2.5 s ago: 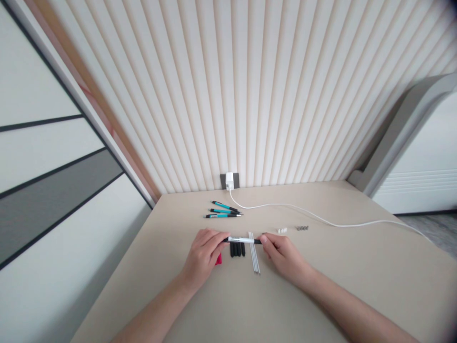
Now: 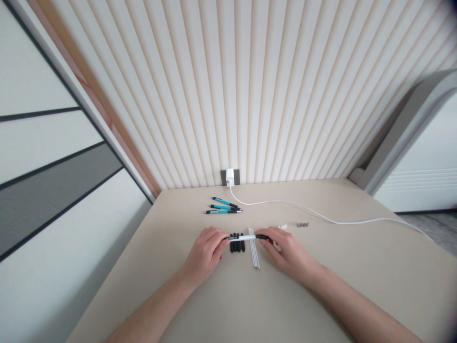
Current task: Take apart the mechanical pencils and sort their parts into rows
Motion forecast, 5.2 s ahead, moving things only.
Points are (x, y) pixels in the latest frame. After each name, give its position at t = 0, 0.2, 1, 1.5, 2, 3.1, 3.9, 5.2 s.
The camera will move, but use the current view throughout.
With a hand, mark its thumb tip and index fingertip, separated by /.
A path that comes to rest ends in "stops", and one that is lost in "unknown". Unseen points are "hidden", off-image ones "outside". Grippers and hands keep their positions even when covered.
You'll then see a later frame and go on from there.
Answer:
white pen barrel with black clicker: (242, 238) (242, 240) (238, 232) (243, 240) (243, 247) (214, 228) (198, 252) (200, 245)
black pen grip: (264, 237) (265, 243) (276, 236) (271, 247) (269, 252) (271, 249) (273, 247) (270, 255)
thin white refill: hidden hidden (264, 229) (261, 238) (260, 245) (261, 242) (263, 239) (260, 248)
small white plastic cap: hidden hidden (258, 224) (254, 231) (253, 240) (254, 235) (255, 235) (252, 242)
left hand: (228, 241)/(230, 243) (228, 241)/(230, 243) (226, 238)/(229, 237) (231, 246)/(237, 237) (232, 249)/(239, 238) (205, 222)/(206, 215) (197, 233)/(203, 231) (243, 257)/(250, 246)
right hand: (262, 242)/(254, 238) (261, 243)/(254, 241) (265, 232)/(258, 233) (255, 243)/(258, 258) (254, 254)/(257, 268) (254, 249)/(260, 267) (260, 246)/(263, 254) (253, 249)/(251, 259)

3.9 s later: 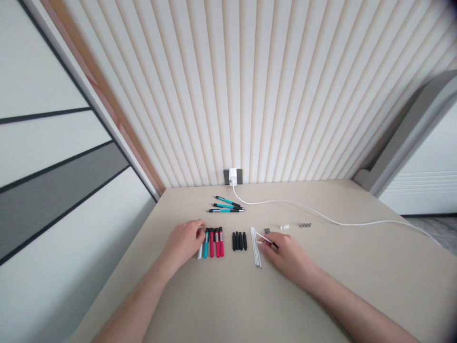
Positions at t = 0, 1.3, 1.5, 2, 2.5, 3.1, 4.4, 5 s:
black pen grip: (275, 246) (272, 254) (270, 257) (269, 259) (270, 254) (274, 251) (301, 224) (300, 225)
thin white refill: (265, 238) (262, 246) (260, 251) (259, 253) (260, 248) (263, 247) (292, 220) (291, 222)
small white plastic cap: (257, 233) (254, 240) (252, 244) (250, 248) hidden hidden hidden hidden
left hand: (200, 231)/(206, 229) (245, 255)/(252, 245) (247, 256)/(254, 246) (248, 254)/(250, 252) (247, 252)/(248, 253) (247, 254)/(247, 255) stops
right hand: (262, 244)/(265, 252) (255, 247)/(253, 257) (253, 251)/(251, 262) (251, 254)/(252, 267) (252, 251)/(253, 257) (262, 247)/(257, 247) (295, 225)/(298, 229) (296, 225)/(295, 228)

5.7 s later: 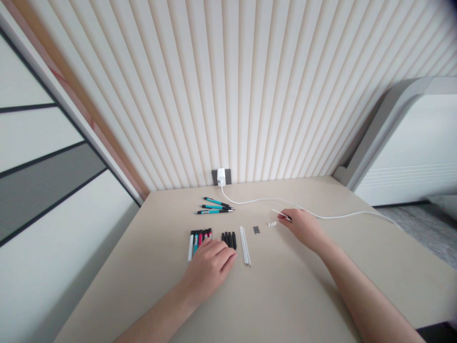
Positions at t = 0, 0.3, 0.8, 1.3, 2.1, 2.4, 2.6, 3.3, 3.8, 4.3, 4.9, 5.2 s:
black pen grip: (288, 218) (287, 220) (286, 219) (279, 227) (263, 244) (265, 240) (271, 228) (271, 231) (271, 233) (271, 234) (267, 242) (264, 247)
thin white refill: (281, 213) (279, 215) (279, 214) (241, 242) (235, 237) (235, 236) (232, 228) (232, 229) (233, 231) (235, 237) (239, 244) (238, 244)
small metal spring: hidden hidden hidden hidden hidden hidden (258, 220) (261, 228) (260, 229) (261, 229) hidden hidden
left hand: (234, 255)/(235, 258) (234, 255)/(235, 259) (234, 256)/(235, 259) (236, 256)/(238, 238) (222, 237)/(224, 238) (222, 239)/(225, 242) (217, 237)/(220, 237) (221, 241)/(225, 241) (224, 243)/(227, 243) (225, 245)/(229, 246) stops
right hand: (281, 218)/(280, 221) (281, 221)/(280, 223) (279, 221)/(275, 215) (250, 250)/(234, 235) (252, 242)/(246, 244) (255, 237)/(248, 237) (263, 226)/(257, 226) (265, 231)/(268, 238) (265, 231)/(268, 237) (266, 232)/(265, 235) (255, 238)/(249, 234) (252, 246)/(246, 246)

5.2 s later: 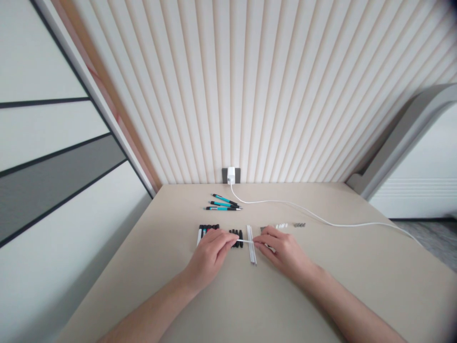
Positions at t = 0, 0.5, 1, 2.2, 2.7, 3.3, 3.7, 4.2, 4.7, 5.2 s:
black pen grip: (271, 248) (274, 243) (271, 248) (269, 253) (268, 253) (264, 234) (253, 250) (249, 253) (250, 254) (249, 250)
thin white refill: (246, 241) (255, 227) (257, 239) (256, 244) (255, 244) (254, 235) stops
left hand: (232, 243)/(238, 242) (231, 241)/(237, 237) (233, 246)/(240, 246) (234, 247)/(241, 249) (234, 248)/(241, 250) (236, 249)/(244, 243) (247, 266)/(247, 258) (244, 258)/(242, 257) (245, 258)/(244, 263) (242, 255)/(240, 268)
right hand: (259, 245)/(253, 244) (266, 239)/(265, 246) (264, 245)/(267, 255) (257, 257)/(252, 240) (256, 255)/(250, 239) (264, 235)/(255, 223) (255, 242)/(254, 245) (251, 245)/(250, 256) (255, 253)/(246, 243) (258, 251)/(249, 246)

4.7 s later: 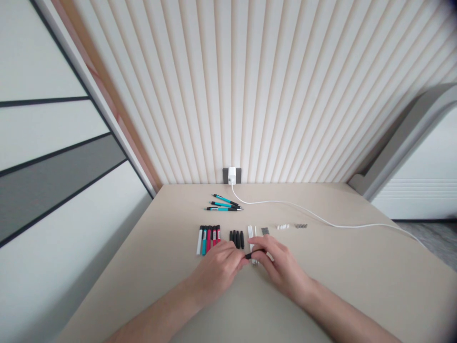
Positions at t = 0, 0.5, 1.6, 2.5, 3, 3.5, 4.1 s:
black pen grip: (251, 255) (251, 251) (254, 256) (262, 248) (252, 244) (244, 241) (243, 239)
left hand: (246, 260)/(245, 264) (244, 256)/(241, 269) (253, 266)/(250, 285) (245, 261)/(244, 262) (242, 258)/(245, 257) (229, 242)/(229, 244) (233, 245)/(230, 249)
right hand: (257, 255)/(248, 244) (260, 253)/(251, 248) (257, 261)/(253, 250) (258, 235)/(257, 234) (240, 231)/(239, 233) (251, 241)/(245, 241) (245, 247)/(240, 245)

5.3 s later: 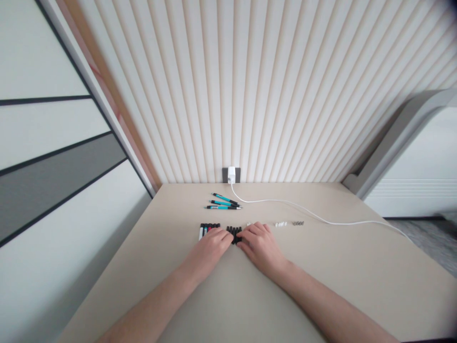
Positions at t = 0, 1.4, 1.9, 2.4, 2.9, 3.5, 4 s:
metal cone pen tip: hidden (295, 223) (306, 221) stops
teal pen with black grip: (224, 208) (224, 208) (224, 208) (224, 208) (225, 207) (223, 209) (240, 224)
left hand: (229, 243)/(233, 245) (222, 260)/(228, 231) (213, 246)/(220, 226) (209, 248)/(216, 228) (216, 209)/(220, 207) (215, 209)/(220, 209) (226, 226)/(234, 223)
right hand: (240, 244)/(237, 239) (299, 224)/(295, 221) (310, 223)/(307, 221) (308, 223)/(304, 213) (310, 225)/(306, 216) (298, 236)/(288, 229) (255, 226)/(247, 222)

